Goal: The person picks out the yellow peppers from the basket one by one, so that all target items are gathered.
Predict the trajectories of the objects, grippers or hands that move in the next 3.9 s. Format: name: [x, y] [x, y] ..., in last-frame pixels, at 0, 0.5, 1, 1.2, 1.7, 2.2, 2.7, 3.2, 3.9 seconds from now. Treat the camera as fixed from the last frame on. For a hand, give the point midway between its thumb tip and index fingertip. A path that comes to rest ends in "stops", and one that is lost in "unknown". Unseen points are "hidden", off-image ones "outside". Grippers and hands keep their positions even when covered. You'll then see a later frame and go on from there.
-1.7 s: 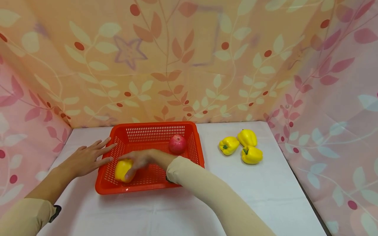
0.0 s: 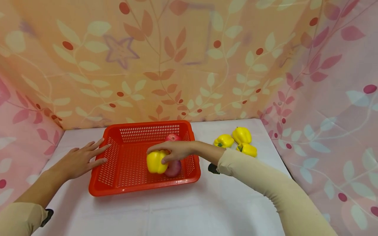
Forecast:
yellow bell pepper: [157, 162] [181, 151] [201, 139] [209, 136] [226, 138] [231, 144] [230, 159] [229, 162] [225, 159]
right hand: [153, 160] [179, 147] [202, 134] [211, 132] [229, 135] [233, 142] [232, 155] [231, 159] [232, 155]

